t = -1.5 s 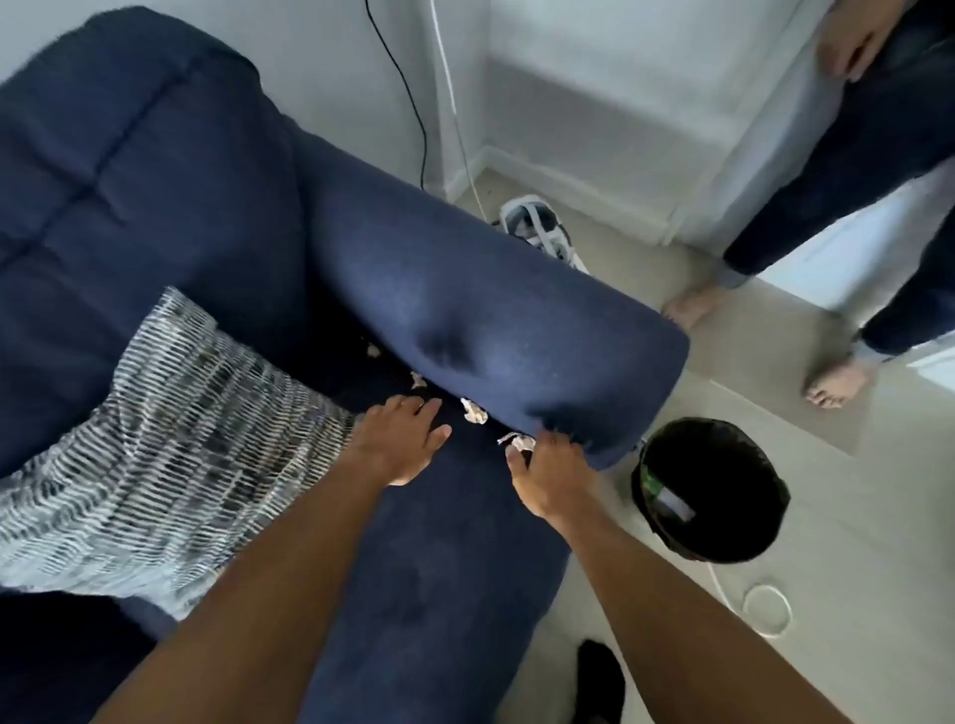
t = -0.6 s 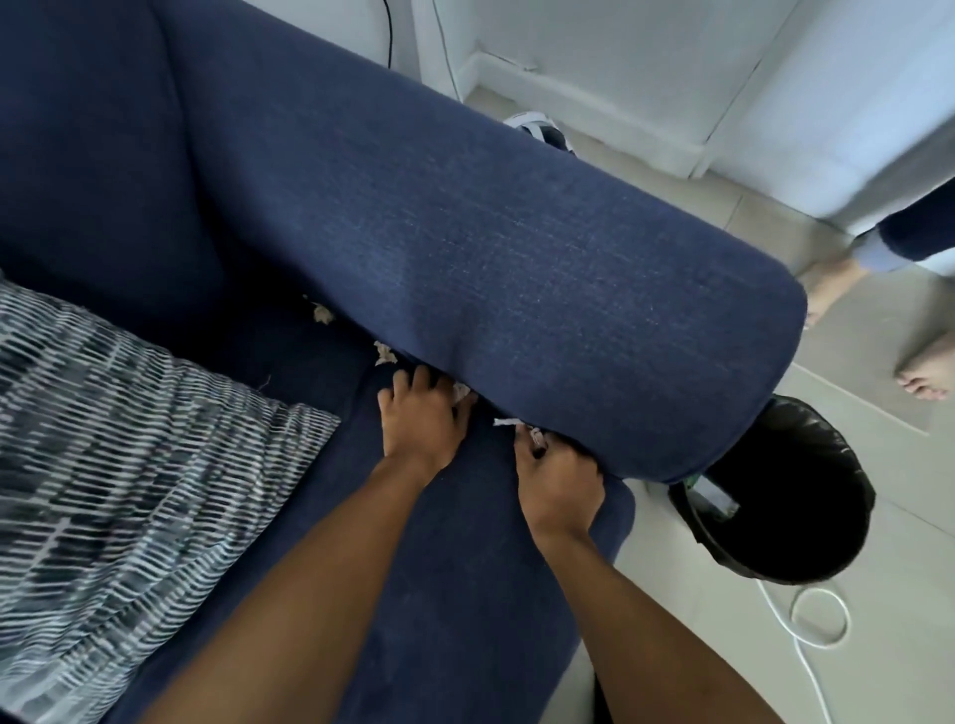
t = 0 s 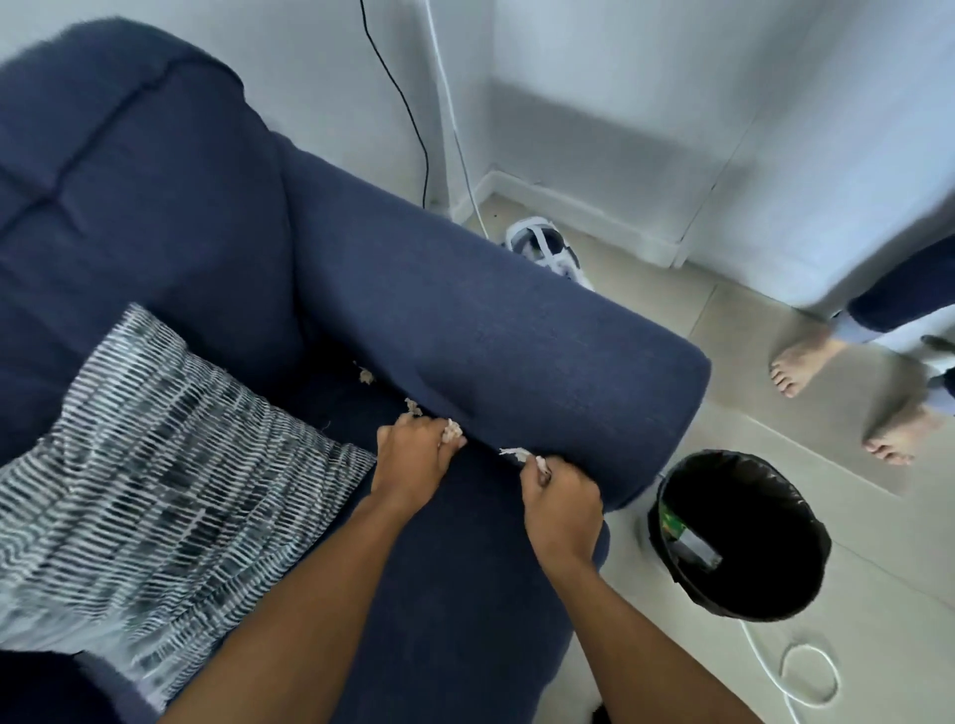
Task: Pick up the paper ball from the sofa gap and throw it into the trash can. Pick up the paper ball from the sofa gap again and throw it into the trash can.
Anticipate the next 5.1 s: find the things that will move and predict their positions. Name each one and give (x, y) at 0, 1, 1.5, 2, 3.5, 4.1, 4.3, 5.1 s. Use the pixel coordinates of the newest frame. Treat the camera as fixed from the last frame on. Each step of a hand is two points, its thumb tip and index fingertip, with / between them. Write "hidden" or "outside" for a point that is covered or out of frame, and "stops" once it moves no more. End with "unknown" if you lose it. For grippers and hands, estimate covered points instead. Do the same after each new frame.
crumpled paper ball: (451, 431) (603, 245) (715, 376) (802, 487) hidden hidden hidden hidden
crumpled paper ball: (531, 461) (835, 260) (894, 413) (928, 532) hidden hidden hidden hidden
left hand: (458, 434)/(443, 451) (617, 249)/(574, 292) (724, 388)/(683, 409) (821, 496)/(784, 490) (834, 522)/(791, 448) (855, 458)/(806, 377) (815, 407)/(754, 319) (245, 439)/(155, 341)
right hand: (536, 464)/(539, 494) (832, 255)/(856, 318) (913, 419)/(906, 449) (948, 532)/(946, 557) (883, 523)/(890, 517) (890, 455)/(906, 418) (868, 399)/(889, 349) (388, 349)/(431, 251)

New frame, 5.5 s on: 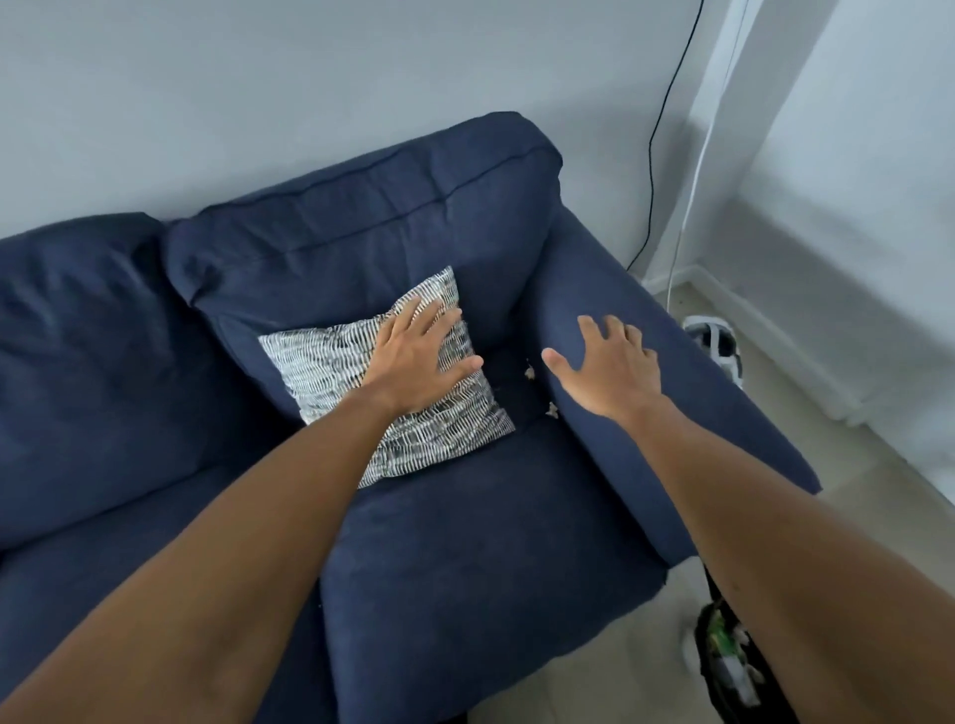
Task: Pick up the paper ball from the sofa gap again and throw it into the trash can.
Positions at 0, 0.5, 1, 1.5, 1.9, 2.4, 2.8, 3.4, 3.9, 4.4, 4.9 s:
crumpled paper ball: (530, 372) (530, 372) (530, 372) (530, 372) (531, 372) (528, 363) (534, 320) (652, 301) (850, 384) outside outside
crumpled paper ball: (552, 409) (552, 409) (552, 409) (552, 409) (552, 406) (551, 398) (576, 351) (754, 330) outside outside outside
left hand: (478, 357)/(456, 304) (494, 365)/(484, 326) (509, 378)/(508, 347) (527, 380)/(521, 357) (532, 370)/(529, 372) (527, 367)/(524, 367) (535, 322)/(528, 324) (656, 307)/(645, 306) (854, 394)/(836, 395) outside outside/(944, 610)
right hand: (550, 350)/(587, 315) (541, 372)/(574, 359) (537, 395)/(565, 400) (544, 400)/(550, 414) (550, 401)/(550, 407) (551, 394)/(551, 401) (578, 346)/(579, 364) (758, 326)/(756, 343) outside outside outside

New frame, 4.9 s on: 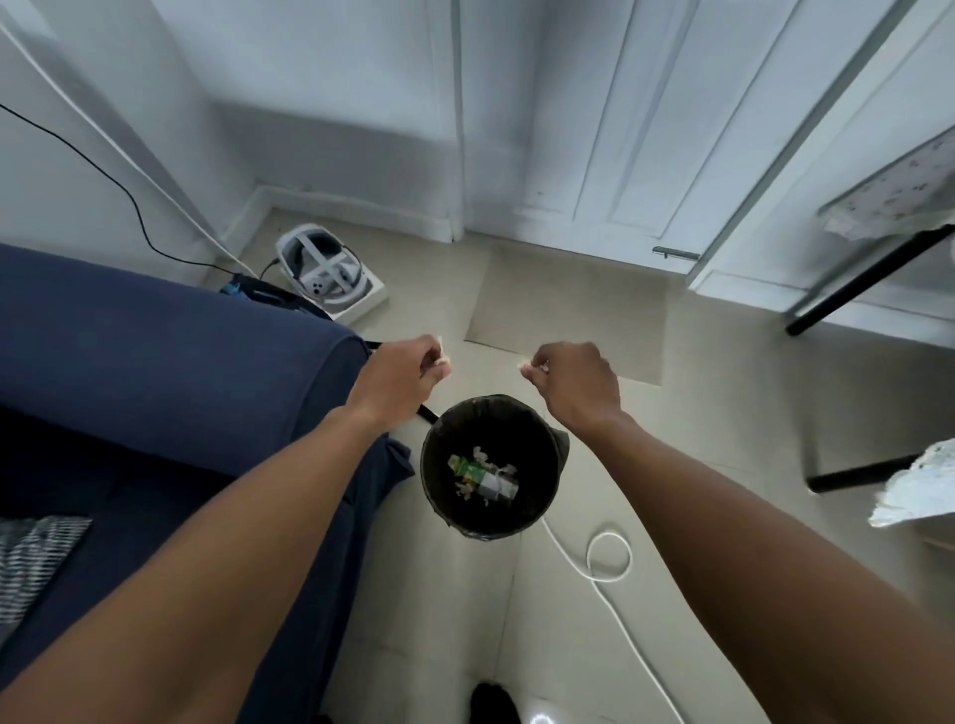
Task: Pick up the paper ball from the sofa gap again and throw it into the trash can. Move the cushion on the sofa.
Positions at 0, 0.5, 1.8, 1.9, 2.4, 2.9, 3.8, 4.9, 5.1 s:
crumpled paper ball: (527, 367) (501, 430) hidden hidden hidden hidden hidden hidden hidden
black and white patterned cushion: (33, 564) (33, 564) (33, 564) (33, 564) (33, 564) (33, 564) (33, 564) outside outside
left hand: (447, 365)/(437, 367) (438, 376)/(430, 379) (371, 358)/(346, 301) (320, 354)/(292, 296) outside outside outside outside outside
right hand: (522, 364)/(532, 372) (496, 401)/(514, 399) (424, 339)/(463, 296) (378, 332)/(420, 281) outside/(28, 300) outside outside outside outside

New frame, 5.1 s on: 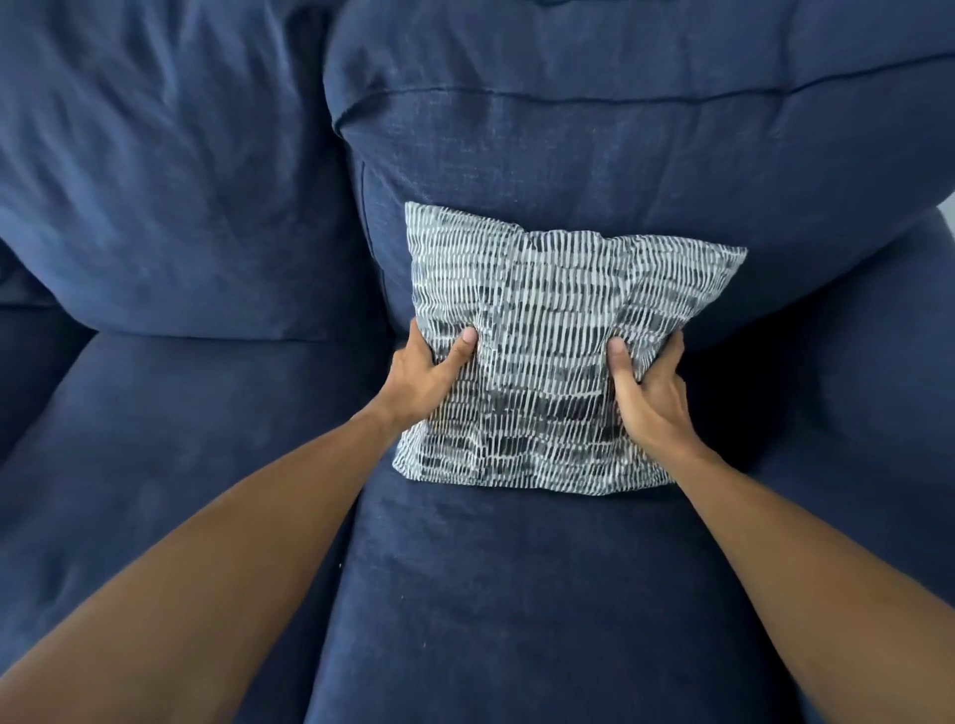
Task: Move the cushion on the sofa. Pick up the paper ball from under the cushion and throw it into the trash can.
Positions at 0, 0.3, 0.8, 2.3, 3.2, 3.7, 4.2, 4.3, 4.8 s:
black and white patterned cushion: (545, 355) (542, 388) (557, 486) (536, 568) stops
left hand: (474, 331)/(447, 310) (460, 325)/(436, 302) (479, 435)/(456, 391) (454, 523)/(408, 497) (492, 374)/(440, 333) (503, 357)/(460, 327) (500, 361)/(476, 346) (503, 360)/(481, 349) (499, 350)/(480, 346)
right hand: (613, 340)/(676, 327) (638, 344)/(687, 323) (677, 460)/(721, 424) (641, 544)/(677, 501) (621, 390)/(672, 341) (606, 371)/(653, 341) (589, 379)/(627, 363) (589, 379)/(624, 365) (589, 363)/(606, 374)

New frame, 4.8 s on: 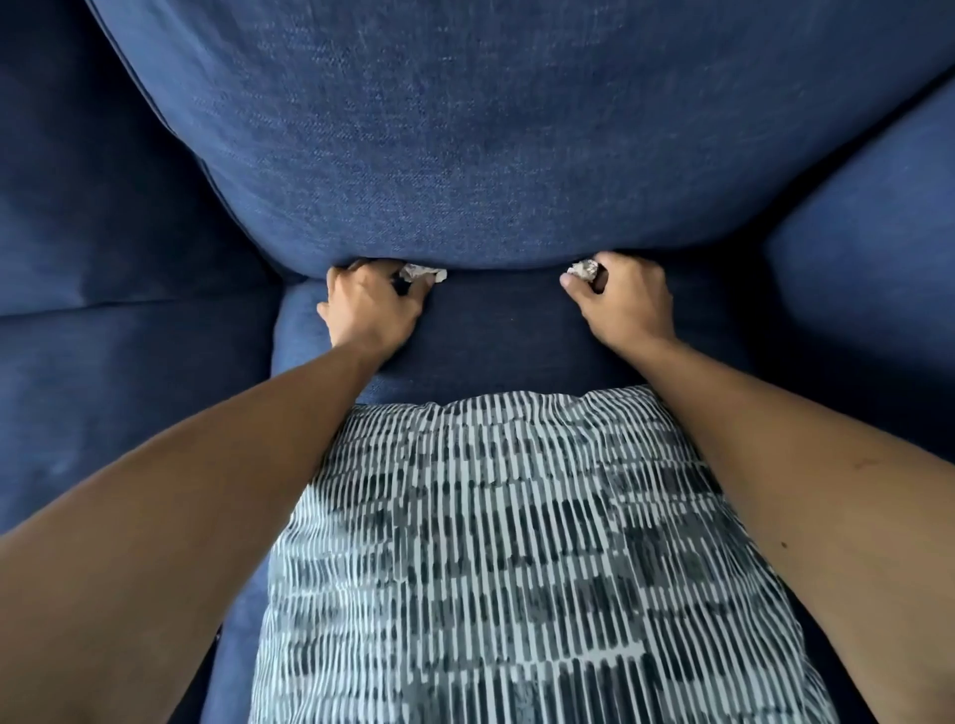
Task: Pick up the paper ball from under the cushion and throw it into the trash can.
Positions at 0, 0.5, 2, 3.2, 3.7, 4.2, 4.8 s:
crumpled paper ball: (422, 273) (413, 279) hidden hidden hidden outside outside
crumpled paper ball: (583, 270) (612, 257) hidden hidden hidden hidden hidden
left hand: (427, 273)/(403, 274) (400, 276)/(392, 291) unknown
right hand: (563, 274)/(588, 287) (599, 262)/(606, 267) unknown

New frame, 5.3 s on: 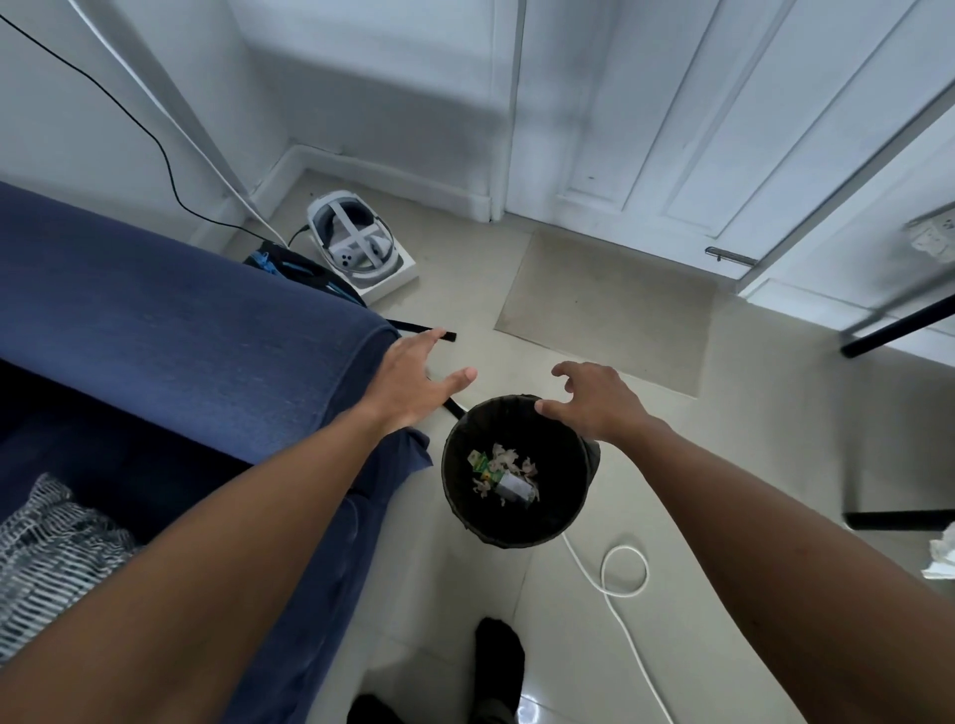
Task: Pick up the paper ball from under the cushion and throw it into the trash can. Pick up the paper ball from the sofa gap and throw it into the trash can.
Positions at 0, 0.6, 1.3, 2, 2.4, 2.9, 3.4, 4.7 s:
left hand: (473, 369)/(442, 327) (353, 317)/(323, 272) outside outside outside outside outside outside
right hand: (535, 401)/(554, 370) (426, 318)/(462, 269) (24, 383)/(65, 292) outside outside outside outside outside

